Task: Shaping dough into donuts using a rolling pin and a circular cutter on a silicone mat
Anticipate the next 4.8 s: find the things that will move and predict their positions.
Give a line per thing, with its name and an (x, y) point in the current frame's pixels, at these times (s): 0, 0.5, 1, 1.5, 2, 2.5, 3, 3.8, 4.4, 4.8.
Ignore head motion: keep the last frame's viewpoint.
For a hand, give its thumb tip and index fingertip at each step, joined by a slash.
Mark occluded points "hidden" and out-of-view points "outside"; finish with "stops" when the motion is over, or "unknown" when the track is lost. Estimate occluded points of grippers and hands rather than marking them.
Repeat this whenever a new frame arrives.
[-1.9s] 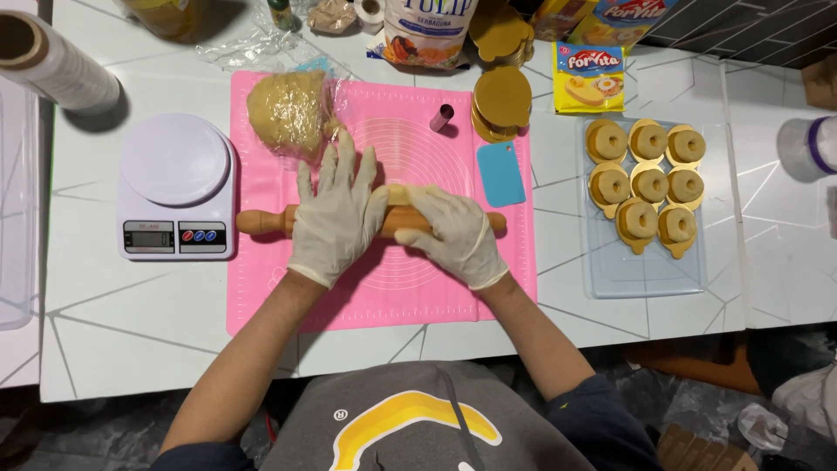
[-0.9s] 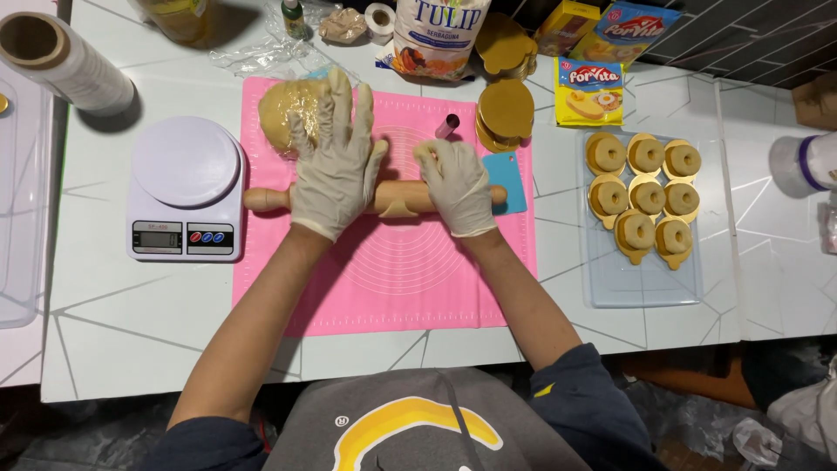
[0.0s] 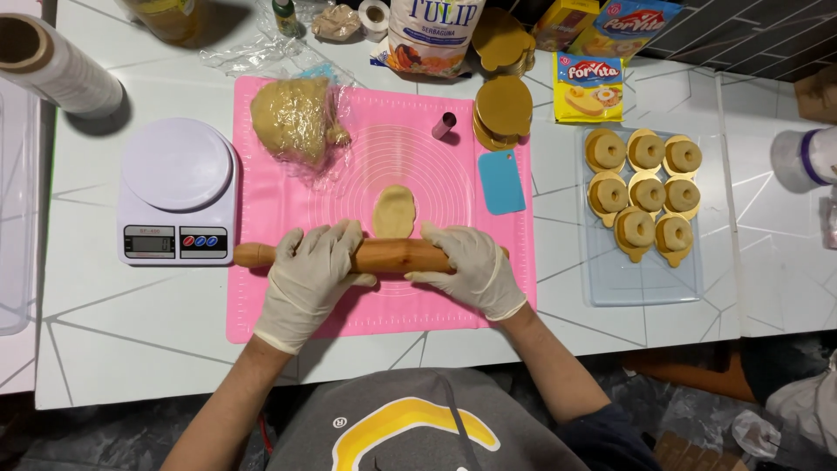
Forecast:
wooden rolling pin: (373, 256) (370, 199) (372, 194) (375, 205) (373, 193) (373, 201) (371, 212) (364, 248) (564, 126) (555, 141)
small piece of dough: (394, 213) (394, 213) (394, 213) (394, 213) (394, 213) (394, 213) (394, 213) (394, 213) (394, 213) (418, 225)
left hand: (376, 282)/(357, 230) (385, 203)/(361, 134) (379, 177)/(369, 122) (381, 213)/(365, 158) (384, 191)/(364, 138) (381, 197)/(361, 148) (377, 208)/(359, 165) (347, 274)/(340, 221) (385, 198)/(367, 178) (409, 185)/(390, 186)
right hand: (408, 277)/(422, 230) (412, 180)/(418, 169) (425, 168)/(438, 175) (425, 203)/(432, 170) (422, 178)/(431, 148) (425, 182)/(434, 152) (421, 196)/(426, 169) (404, 287)/(420, 246) (538, 192)/(570, 190) (529, 186)/(557, 188)

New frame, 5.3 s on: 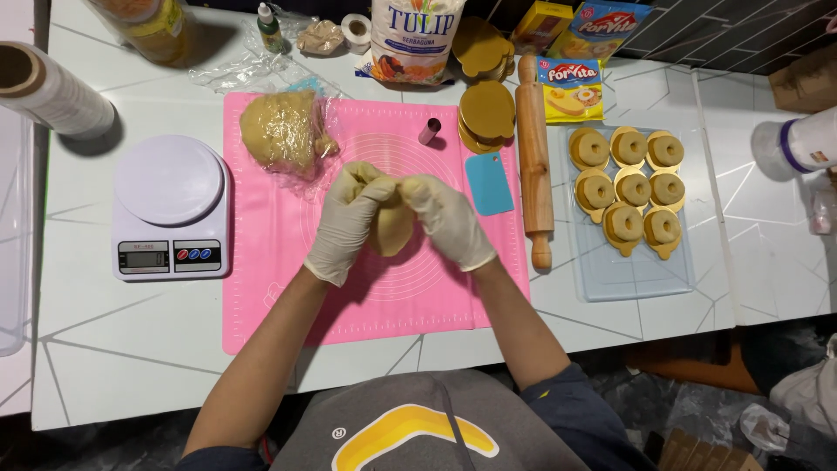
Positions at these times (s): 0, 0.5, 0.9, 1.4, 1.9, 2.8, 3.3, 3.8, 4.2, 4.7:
small piece of dough: (392, 222) (407, 213) (412, 208) (414, 208) (410, 206) (417, 200) (418, 195) (420, 195) (417, 195) (414, 199)
left hand: (393, 181)/(384, 179) (412, 198)/(406, 193) (400, 191)/(394, 193) (403, 197)/(397, 199) (406, 197)/(396, 187) (419, 196)/(410, 190) (407, 187)/(398, 184) (408, 180)/(402, 185) (403, 177)/(399, 183) (406, 182)/(401, 178)
right hand: (406, 183)/(394, 183) (413, 173)/(406, 172) (413, 164)/(413, 173) (412, 174)/(413, 172) (405, 172)/(407, 176) (416, 171)/(417, 172) (419, 164)/(421, 159) (422, 158)/(424, 161) (418, 166)/(420, 162) (407, 168)/(404, 183)

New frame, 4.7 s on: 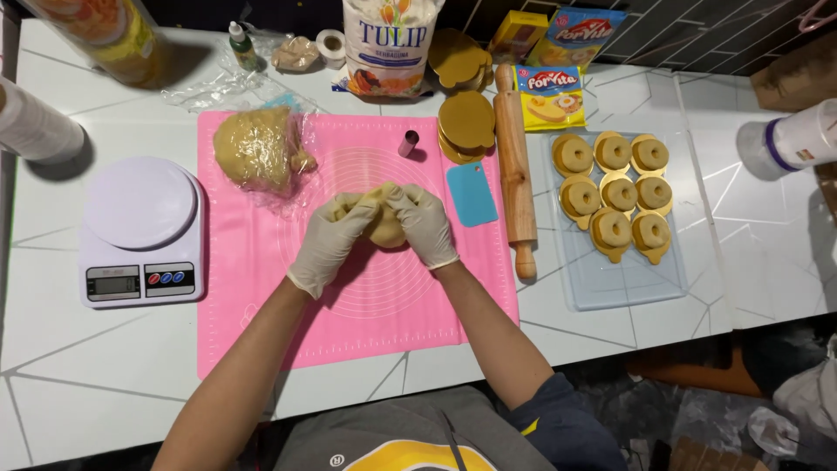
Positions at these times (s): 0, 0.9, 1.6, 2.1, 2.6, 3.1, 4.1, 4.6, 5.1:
small piece of dough: (386, 220) (390, 203) (407, 240) (358, 209) (391, 198) (400, 199) (392, 178) (399, 195) (396, 189)
left hand: (382, 201)/(377, 197) (364, 208)/(368, 204) (422, 277)/(452, 256) (359, 218)/(354, 195) (401, 260)/(361, 147) (443, 237)/(412, 211) (400, 216)/(375, 176) (416, 206)/(409, 121) (415, 193)/(387, 122)
right hand: (384, 187)/(382, 202) (388, 168)/(395, 175) (372, 198)/(378, 203) (381, 214)/(370, 164) (400, 199)/(389, 173) (407, 194)/(401, 163) (415, 180)/(397, 158) (417, 198)/(411, 185) (400, 183)/(392, 179)

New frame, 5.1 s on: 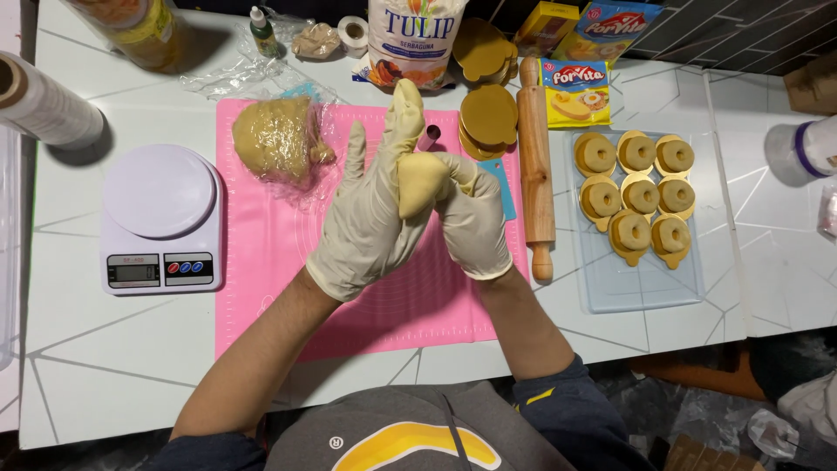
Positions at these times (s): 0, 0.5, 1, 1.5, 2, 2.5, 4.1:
small piece of dough: (420, 182) (430, 149) (404, 199) (409, 199) (387, 198) (374, 191) (457, 206)
left hand: (441, 187)/(416, 112) (418, 209)/(413, 115) (449, 238)/(441, 165) (461, 230)/(445, 172) (442, 192)/(427, 171) (431, 192)/(411, 186) (446, 231)/(444, 143)
right hand: (424, 175)/(415, 171) (416, 183)/(417, 177) (413, 218)/(410, 211) (432, 208)/(429, 200) (408, 220)/(399, 210) (473, 192)/(441, 180) (477, 187)/(466, 162)

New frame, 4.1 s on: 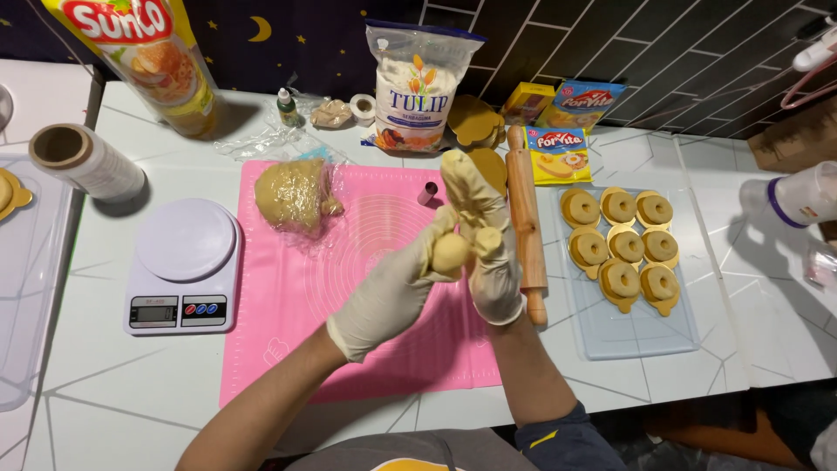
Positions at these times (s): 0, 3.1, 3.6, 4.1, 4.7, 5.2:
small piece of dough: (449, 253) (396, 302) (397, 299) (397, 296) (408, 298) (416, 300)
left hand: (440, 276)/(438, 199) (321, 255)/(365, 196) (385, 330)/(425, 225) (390, 334)/(413, 234) (364, 256)/(364, 193) (410, 317)/(417, 237)
right hand: (464, 235)/(455, 214) (436, 330)/(415, 240) (423, 285)/(424, 197) (446, 310)/(413, 226) (410, 285)/(394, 217) (442, 264)/(428, 199)

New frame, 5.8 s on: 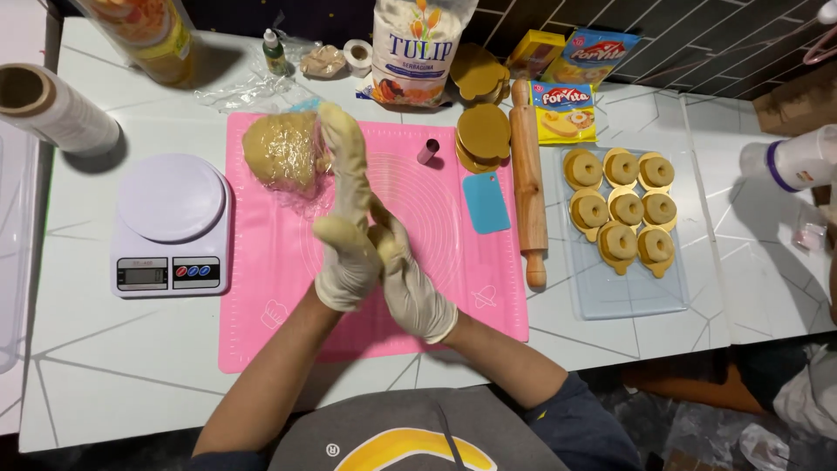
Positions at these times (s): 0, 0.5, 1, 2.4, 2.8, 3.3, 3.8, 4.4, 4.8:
small piece of dough: (414, 247) (398, 230) (399, 226) (391, 233) (392, 232) (382, 232) (381, 228) (387, 229) (379, 228)
left hand: (370, 229)/(391, 165) (382, 213)/(391, 212) (351, 210)/(356, 208) (407, 263)/(395, 217) (416, 272)/(402, 218) (342, 227)/(340, 198) (353, 236)/(360, 206) (370, 255)/(386, 226) (343, 241)/(356, 213)
right hand: (388, 261)/(380, 234) (375, 255)/(398, 198) (379, 249)/(398, 209) (436, 241)/(427, 227) (432, 234)/(419, 221) (379, 260)/(377, 222) (384, 258)/(376, 215) (386, 259)/(388, 213) (375, 259)/(372, 215)

